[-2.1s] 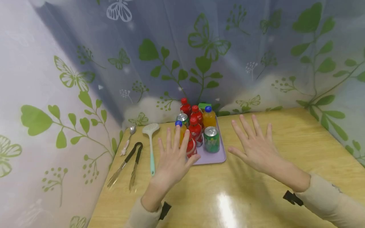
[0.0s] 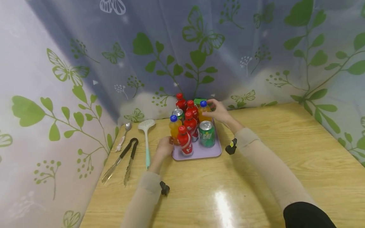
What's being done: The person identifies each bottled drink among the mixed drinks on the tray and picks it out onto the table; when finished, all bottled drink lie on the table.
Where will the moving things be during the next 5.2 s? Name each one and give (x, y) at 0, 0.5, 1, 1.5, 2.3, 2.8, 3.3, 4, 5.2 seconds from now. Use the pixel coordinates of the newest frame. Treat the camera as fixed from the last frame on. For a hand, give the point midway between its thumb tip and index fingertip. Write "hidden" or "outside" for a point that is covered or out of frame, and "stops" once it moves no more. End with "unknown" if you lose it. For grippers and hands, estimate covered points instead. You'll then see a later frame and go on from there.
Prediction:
orange soda bottle with blue cap: (205, 113) (205, 113) (205, 112) (209, 110) (223, 101) (227, 102) (228, 102) (227, 105) (224, 107)
right hand: (204, 108) (202, 109) (203, 109) (207, 105) (222, 92) (227, 94) (229, 95) (229, 97) (234, 88)

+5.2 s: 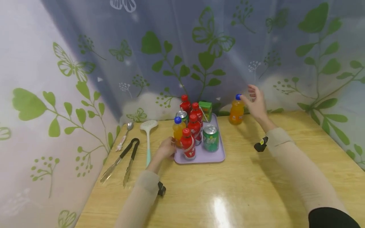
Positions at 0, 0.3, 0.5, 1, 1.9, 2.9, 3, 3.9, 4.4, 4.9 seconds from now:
red drink bottle with red cap: (197, 112) (197, 112) (197, 112) (197, 112) (197, 113) (200, 110) (200, 110) (209, 103) (217, 102) (228, 104)
right hand: (241, 92) (230, 89) (217, 93) (201, 103) (196, 113) (199, 108) (199, 107) (208, 98) (218, 96) (229, 99)

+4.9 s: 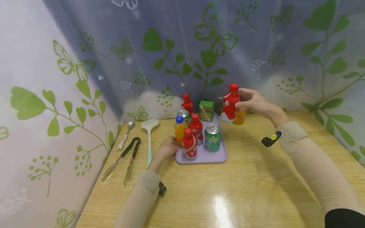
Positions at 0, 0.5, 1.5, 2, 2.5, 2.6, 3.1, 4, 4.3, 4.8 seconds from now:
red drink bottle with red cap: (230, 104) (244, 107) (261, 106) (260, 108) stops
right hand: (232, 99) (243, 101) (260, 101) (257, 103) (257, 103) (256, 103) (258, 103) (224, 95) (210, 104) (198, 116)

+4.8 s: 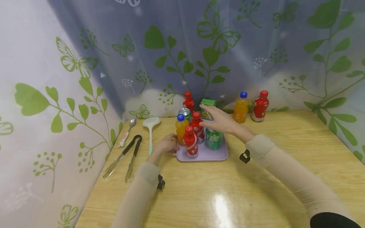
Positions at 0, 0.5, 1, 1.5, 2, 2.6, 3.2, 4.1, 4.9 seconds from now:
red drink bottle with red cap: (197, 127) (197, 127) (198, 126) (198, 124) (199, 115) (201, 107) (203, 106) (232, 98) (277, 91)
right hand: (199, 114) (196, 122) (196, 122) (196, 121) (198, 111) (200, 101) (205, 100) (233, 91) (277, 84)

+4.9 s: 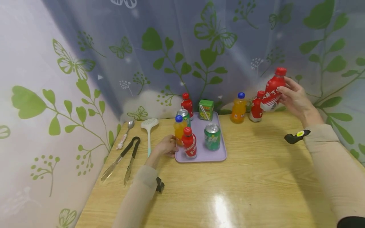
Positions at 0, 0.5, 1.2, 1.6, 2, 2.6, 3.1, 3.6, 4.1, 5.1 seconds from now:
red drink bottle with red cap: (274, 91) (280, 95) (279, 101) (277, 104) stops
right hand: (274, 85) (280, 89) (276, 96) (275, 98) (275, 99) (284, 93) (233, 95) (195, 123) (188, 135) (187, 140)

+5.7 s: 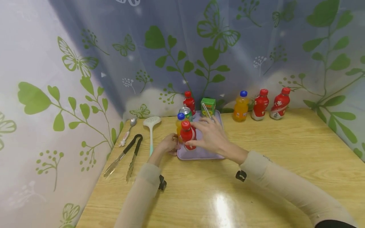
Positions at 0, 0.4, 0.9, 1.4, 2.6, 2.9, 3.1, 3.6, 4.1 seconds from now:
red drink bottle with red cap: (189, 135) (190, 131) (192, 124) (193, 122) (215, 113) (224, 106) (230, 104) (239, 105) (240, 109)
right hand: (188, 133) (189, 127) (192, 120) (195, 116) (216, 106) (226, 100) (231, 99) (240, 99) (238, 107)

